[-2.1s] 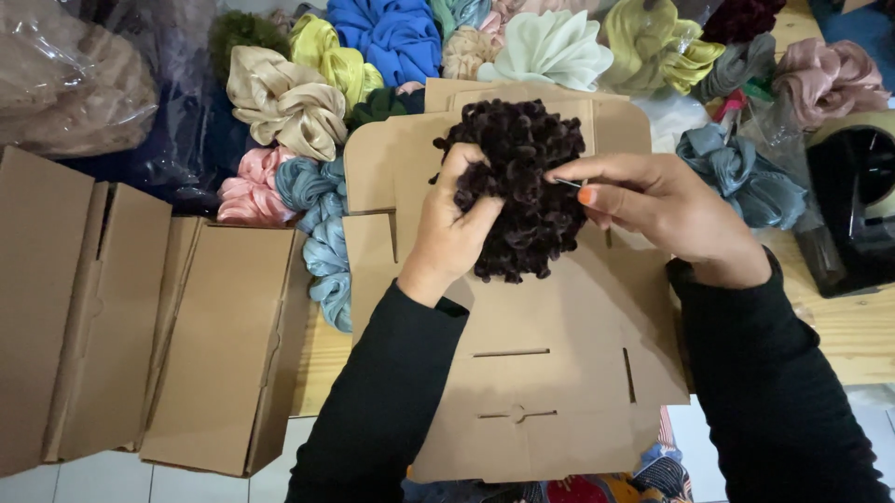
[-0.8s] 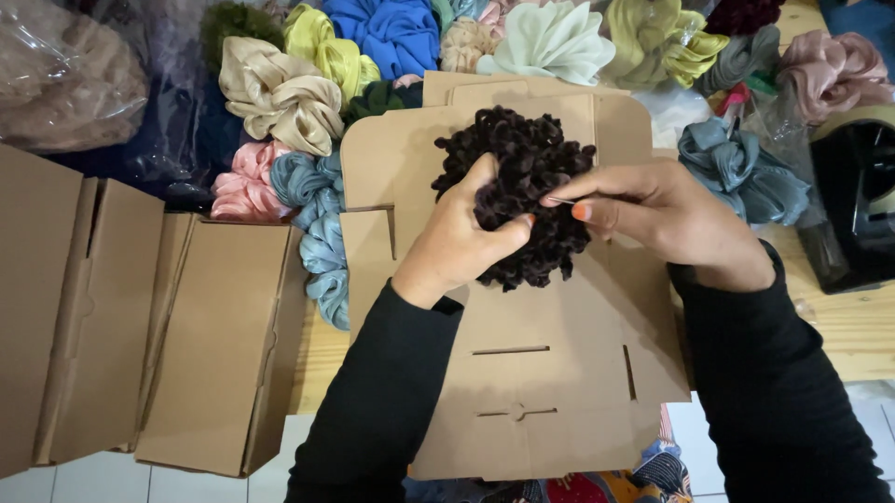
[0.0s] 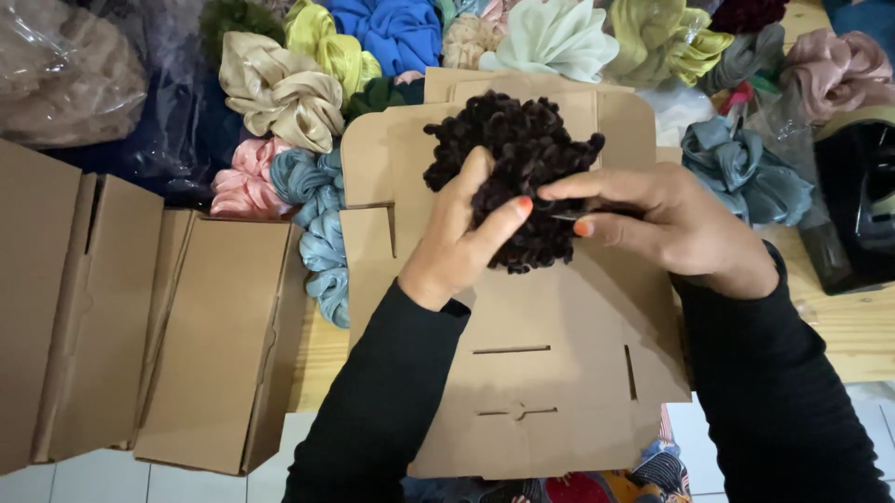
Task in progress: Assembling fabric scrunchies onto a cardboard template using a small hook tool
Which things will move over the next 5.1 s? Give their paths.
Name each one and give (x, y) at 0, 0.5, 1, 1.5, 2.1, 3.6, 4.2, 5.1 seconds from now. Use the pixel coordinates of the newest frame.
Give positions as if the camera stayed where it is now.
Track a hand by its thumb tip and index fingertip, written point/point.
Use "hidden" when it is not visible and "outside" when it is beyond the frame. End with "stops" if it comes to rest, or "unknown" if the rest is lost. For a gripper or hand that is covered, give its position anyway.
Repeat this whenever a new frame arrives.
small metal hook tool: (565, 218) (565, 196) (574, 193) (566, 216) (567, 200) (580, 184) (566, 207) (573, 202)
left hand: (523, 198)/(522, 162) (527, 213)/(510, 186) (516, 211)/(489, 192) (529, 208)/(512, 183) (541, 215)/(516, 193) (515, 199)/(517, 175) (528, 195)/(491, 194) (544, 212)/(508, 196)
right hand: (580, 228)/(547, 189) (582, 206)/(554, 194) (590, 205)/(559, 189) (584, 228)/(549, 187) (590, 209)/(560, 195) (596, 198)/(569, 186) (579, 218)/(548, 182) (595, 214)/(556, 195)

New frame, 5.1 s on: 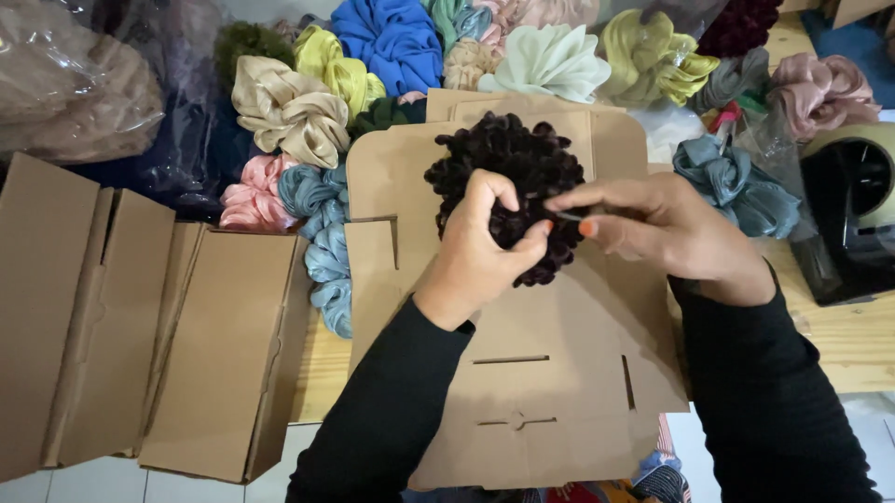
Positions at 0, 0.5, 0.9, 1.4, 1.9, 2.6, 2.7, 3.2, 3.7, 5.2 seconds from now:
small metal hook tool: (569, 217) (562, 205) (587, 193) (566, 234) (568, 203) (565, 228) (570, 214) (565, 214) (567, 212) (571, 219)
left hand: (542, 226)/(507, 211) (540, 224)/(508, 208) (518, 201)/(491, 207) (504, 215)/(479, 213) (509, 216)/(485, 214) (507, 224)/(513, 194) (500, 223)/(509, 206) (531, 212)/(501, 212) (511, 208)/(495, 209) (538, 224)/(518, 209)
right hand: (590, 227)/(553, 210) (579, 214)/(550, 199) (601, 199)/(578, 162) (583, 244)/(550, 209) (587, 211)/(556, 202) (582, 235)/(544, 221) (589, 222)/(555, 202) (583, 223)/(551, 207) (582, 219)/(551, 215) (589, 228)/(557, 217)

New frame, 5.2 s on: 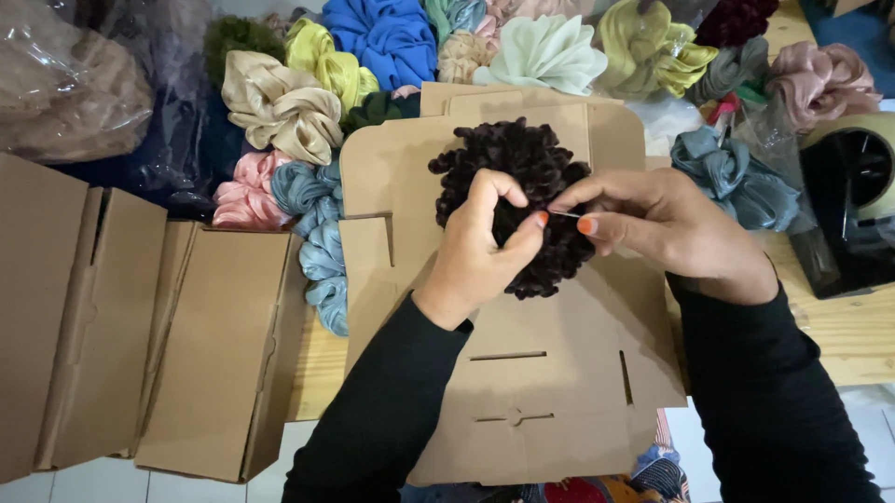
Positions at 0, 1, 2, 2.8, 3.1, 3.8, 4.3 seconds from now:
dark brown ruffled scrunchie: (513, 203) (502, 161) (499, 171) (507, 178) (510, 182) (508, 188) (508, 192)
small metal hook tool: (568, 215) (578, 188) (547, 192) (563, 186) (559, 204) (555, 198) (550, 210)
left hand: (535, 220)/(514, 205) (494, 225)/(519, 212) (518, 211)/(509, 189) (515, 203)/(487, 190) (520, 204)/(495, 177) (500, 190)/(493, 184) (506, 201)/(501, 192)
right hand: (587, 224)/(554, 213) (598, 200)/(558, 181) (565, 200)/(534, 187) (580, 196)/(549, 181) (578, 212)/(545, 181) (572, 211)/(538, 188) (569, 222)/(540, 185)

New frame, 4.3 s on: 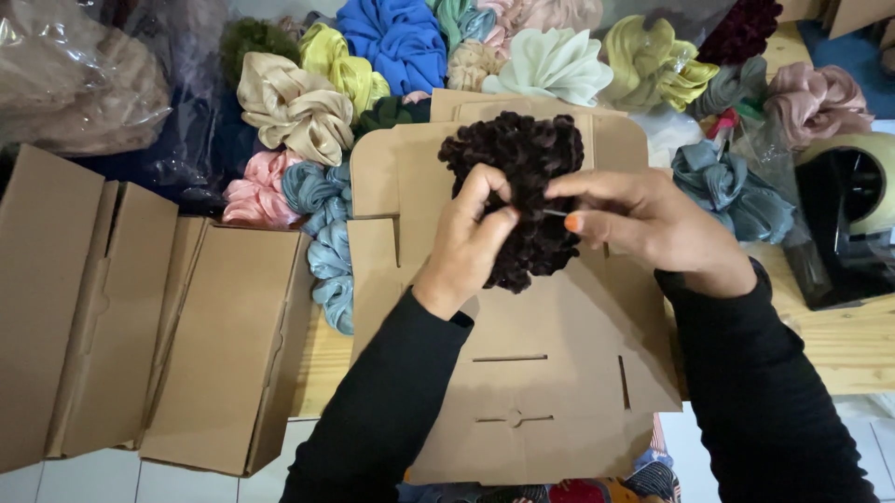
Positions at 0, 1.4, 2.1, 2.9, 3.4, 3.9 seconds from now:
small metal hook tool: (555, 214) (557, 216) (553, 197) (584, 191) (564, 204) (551, 203)
left hand: (512, 205)/(507, 196) (518, 202)/(494, 202) (512, 201)/(490, 195) (507, 209)/(505, 193) (516, 196)/(501, 218) (529, 216)/(516, 198)
right hand: (573, 227)/(546, 189) (569, 221)/(541, 195) (567, 209)/(547, 190) (597, 198)/(570, 165) (578, 212)/(547, 195) (566, 217)/(544, 199)

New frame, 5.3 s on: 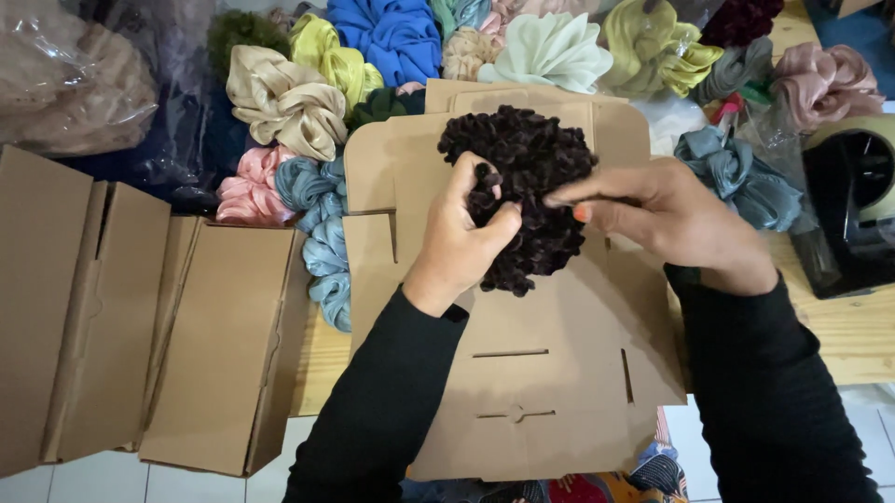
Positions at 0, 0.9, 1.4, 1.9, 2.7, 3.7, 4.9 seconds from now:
dark brown ruffled scrunchie: (520, 193) (524, 199) (530, 197) (534, 193) (534, 187) (535, 205) (535, 206)
small metal hook tool: (568, 205) (560, 198) (584, 175) (583, 173) (585, 179) (580, 201) (579, 187)
left hand: (513, 204)/(493, 198) (533, 212)/(506, 207) (526, 210)/(506, 199) (521, 206)/(497, 129) (526, 216)/(520, 215) (521, 211)/(543, 154) (512, 211)/(543, 222)
right hand: (584, 214)/(551, 202) (577, 208)/(549, 200) (598, 181)/(572, 173) (597, 181)/(569, 174) (596, 187)/(569, 170) (596, 209)/(559, 190) (595, 192)/(558, 181)

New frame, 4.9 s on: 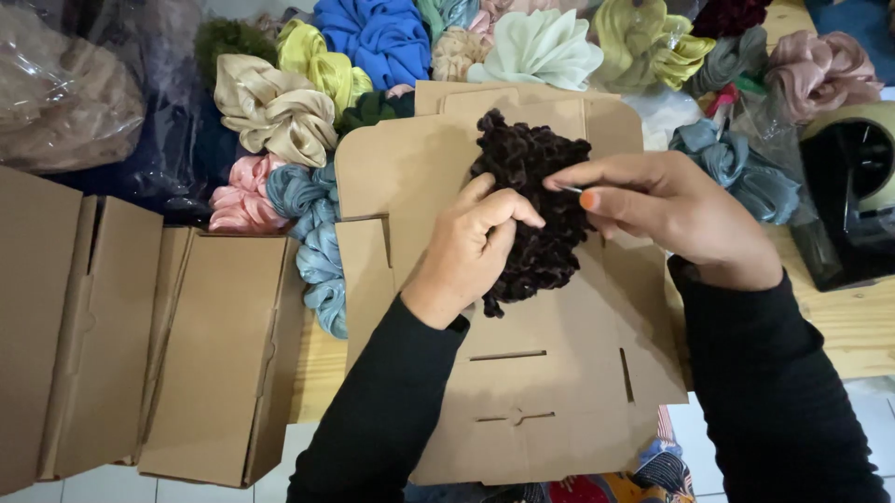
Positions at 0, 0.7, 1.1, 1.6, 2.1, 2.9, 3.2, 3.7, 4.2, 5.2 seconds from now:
small metal hook tool: (572, 190) (567, 194) (557, 216) (554, 198) (577, 184) (556, 199) (553, 197) (561, 191) (566, 192) (568, 196)
left hand: (506, 215)/(536, 226) (508, 216)/(538, 228) (509, 202)/(500, 229) (525, 214)/(495, 227) (511, 217)/(489, 229) (517, 208)/(490, 181) (520, 209)/(491, 177) (498, 199)/(465, 168) (497, 212)/(504, 191) (517, 204)/(500, 206)
right hand: (588, 195)/(551, 184) (579, 200)/(552, 197) (573, 227)/(538, 209) (568, 209)/(544, 202) (593, 193)/(558, 171) (573, 206)/(540, 195) (569, 206)/(540, 195) (574, 198)/(549, 182) (579, 198)/(545, 185) (579, 205)/(552, 192)

